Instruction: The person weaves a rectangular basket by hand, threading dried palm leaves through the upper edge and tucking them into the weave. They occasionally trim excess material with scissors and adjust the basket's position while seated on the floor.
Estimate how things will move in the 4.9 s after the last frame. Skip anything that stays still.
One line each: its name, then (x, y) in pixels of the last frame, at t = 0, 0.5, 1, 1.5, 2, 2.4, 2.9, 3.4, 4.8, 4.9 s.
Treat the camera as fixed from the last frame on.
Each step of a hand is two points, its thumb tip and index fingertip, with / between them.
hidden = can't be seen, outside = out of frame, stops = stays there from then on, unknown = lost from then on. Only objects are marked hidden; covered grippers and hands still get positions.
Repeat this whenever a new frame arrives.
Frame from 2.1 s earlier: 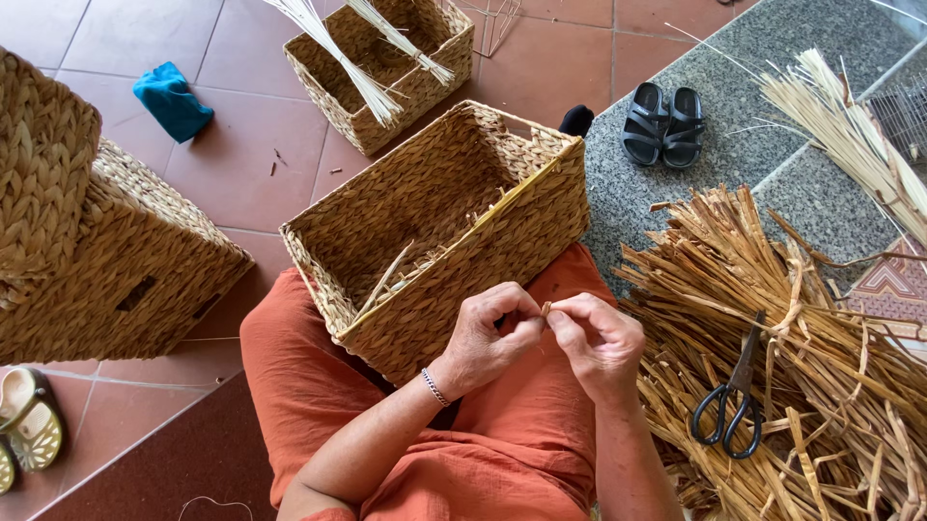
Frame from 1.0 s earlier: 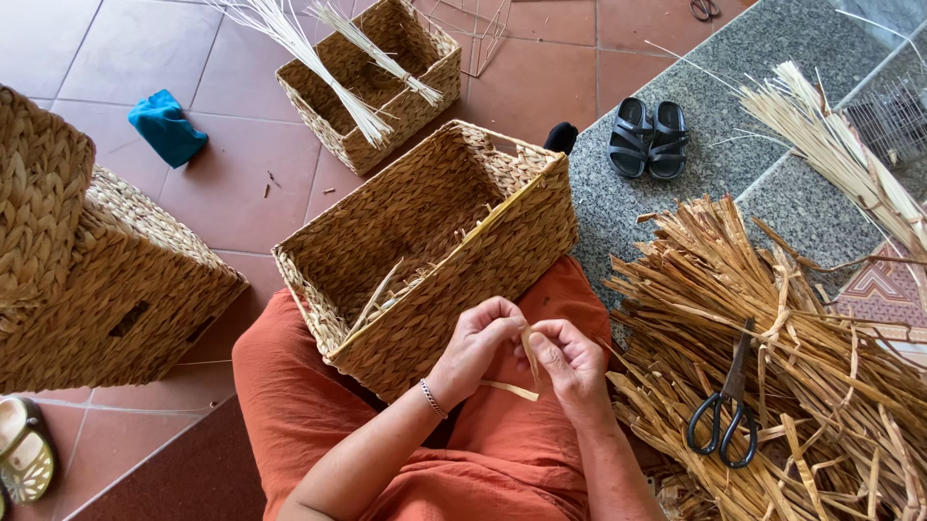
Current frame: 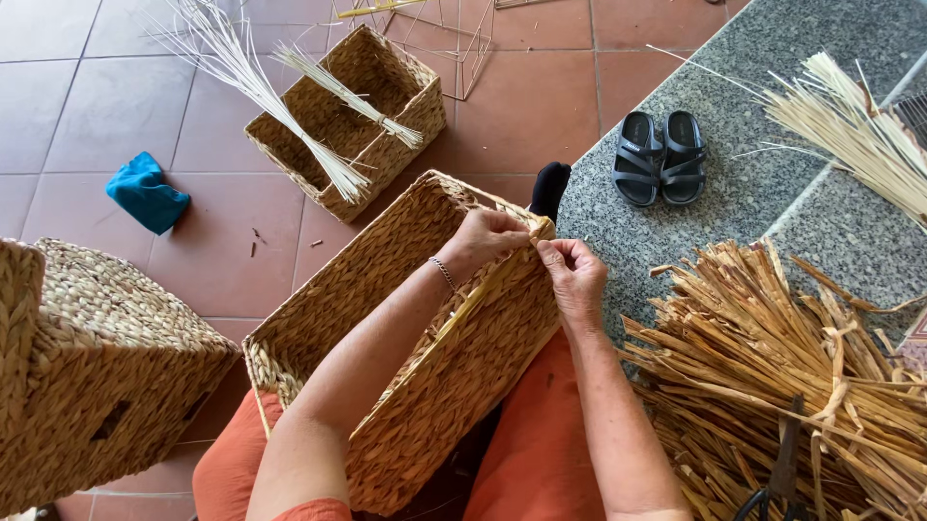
dried palm leaf strip: (536, 240) (531, 237) (527, 234) (529, 235) (529, 237) (545, 306) (553, 323) (568, 311) (439, 309) (392, 277)
left hand: (526, 235)/(526, 235) (524, 236)/(526, 242) (518, 228)/(526, 226) (522, 231)/(526, 231) (526, 230)/(529, 229) (495, 229)/(497, 233) (514, 244)/(518, 220) (519, 250)/(516, 245) (473, 226)/(490, 239) (422, 203)/(434, 213)
right hand: (543, 243)/(545, 247) (537, 242)/(543, 247) (536, 236)/(541, 244) (537, 234)/(542, 243) (539, 238)/(544, 242) (538, 250)/(547, 260) (538, 276)/(547, 282) (571, 321)/(582, 342) (523, 254)/(528, 230) (524, 254)/(528, 228)

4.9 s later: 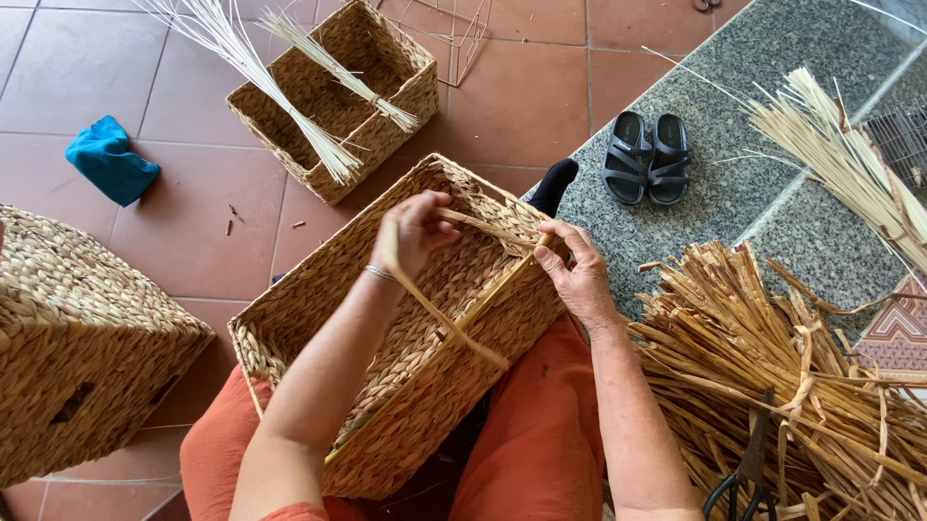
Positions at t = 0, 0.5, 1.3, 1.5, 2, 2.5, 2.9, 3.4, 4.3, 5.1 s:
dried palm leaf strip: (398, 268) (376, 190) (393, 176) (410, 180) (436, 181) (463, 185) (466, 185) (468, 181) (557, 285) (571, 388)
left hand: (433, 196)/(445, 206) (305, 157)/(305, 158) (327, 173)/(356, 181) (457, 200)/(469, 216) (510, 238)/(517, 233) (521, 245)/(525, 244) (529, 252)/(529, 239) (528, 244)/(528, 241) (524, 254)/(526, 245) (527, 253)/(517, 254)
right hand: (534, 252)/(539, 227) (542, 251)/(547, 249) (533, 257)/(540, 254) (533, 257)/(541, 254) (533, 254)/(546, 255) (536, 253)/(548, 253) (536, 257)/(541, 255) (528, 266)/(539, 256) (573, 334)/(576, 338) (655, 484)/(660, 467)

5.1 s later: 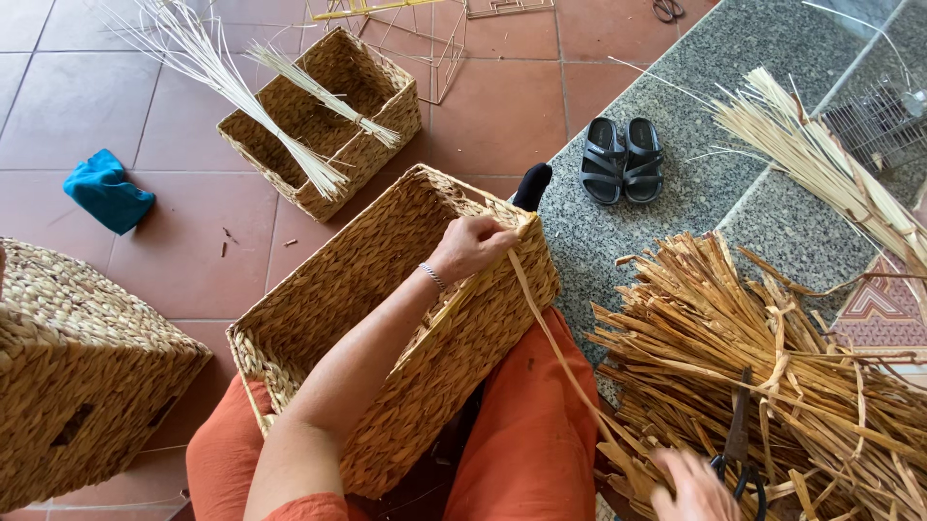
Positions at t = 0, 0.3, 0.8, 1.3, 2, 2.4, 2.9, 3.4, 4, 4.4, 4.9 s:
large rectangular woven basket: (395, 323) (402, 323) (406, 318) (402, 316) (402, 306) (404, 303) (405, 298) (402, 303) stops
dried palm leaf strip: (565, 365) (564, 374) (558, 355) (549, 350) (447, 239) (399, 189) (377, 178) (390, 180) (446, 174) (461, 160) (458, 186)
left hand: (516, 237)/(507, 240) (533, 243)/(512, 240) (527, 237)/(515, 244) (512, 265)/(503, 248) (440, 187)/(450, 198) (342, 152)/(351, 158) (312, 158)/(293, 117) (341, 171)/(360, 185) (498, 234)/(501, 229) (509, 247)/(506, 235) (501, 230)/(507, 234)
right hand: (654, 459)/(657, 443) (557, 333)/(553, 313) (537, 312)/(539, 317) (541, 321)/(535, 326) (518, 236)/(530, 210) (516, 246)/(533, 205) (520, 250)/(537, 202) (521, 254)/(536, 204) (516, 254)/(537, 203) (511, 247)/(532, 238) (517, 255)/(525, 260)

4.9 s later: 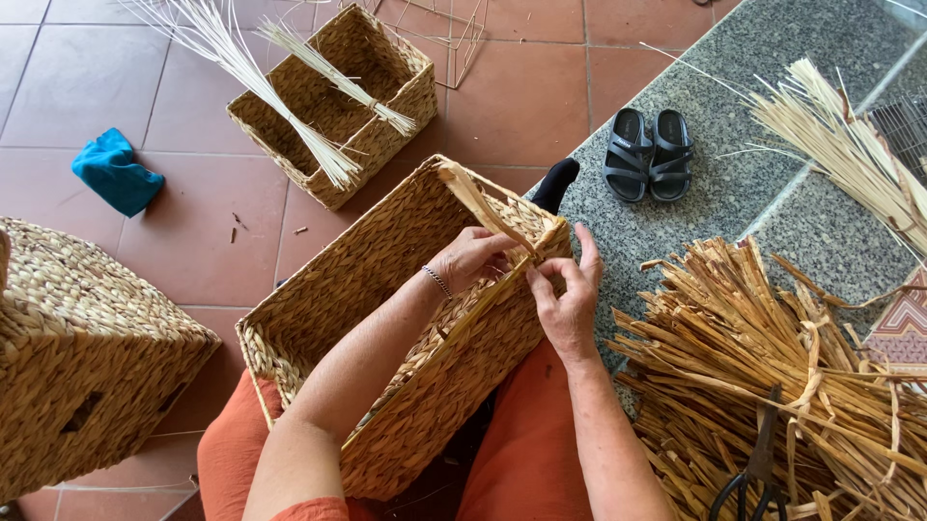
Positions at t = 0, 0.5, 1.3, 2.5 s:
large rectangular woven basket: (406, 318) (408, 320) (413, 323) (425, 306)
dried palm leaf strip: (471, 195) (551, 294) (585, 373) (601, 377)
left hand: (515, 242)/(520, 245) (519, 248)/(517, 244) (528, 263)/(524, 263) (559, 305)/(579, 281)
right hand: (532, 271)/(540, 276) (615, 368)/(619, 376) (646, 411)/(664, 390) (641, 432)/(633, 424)

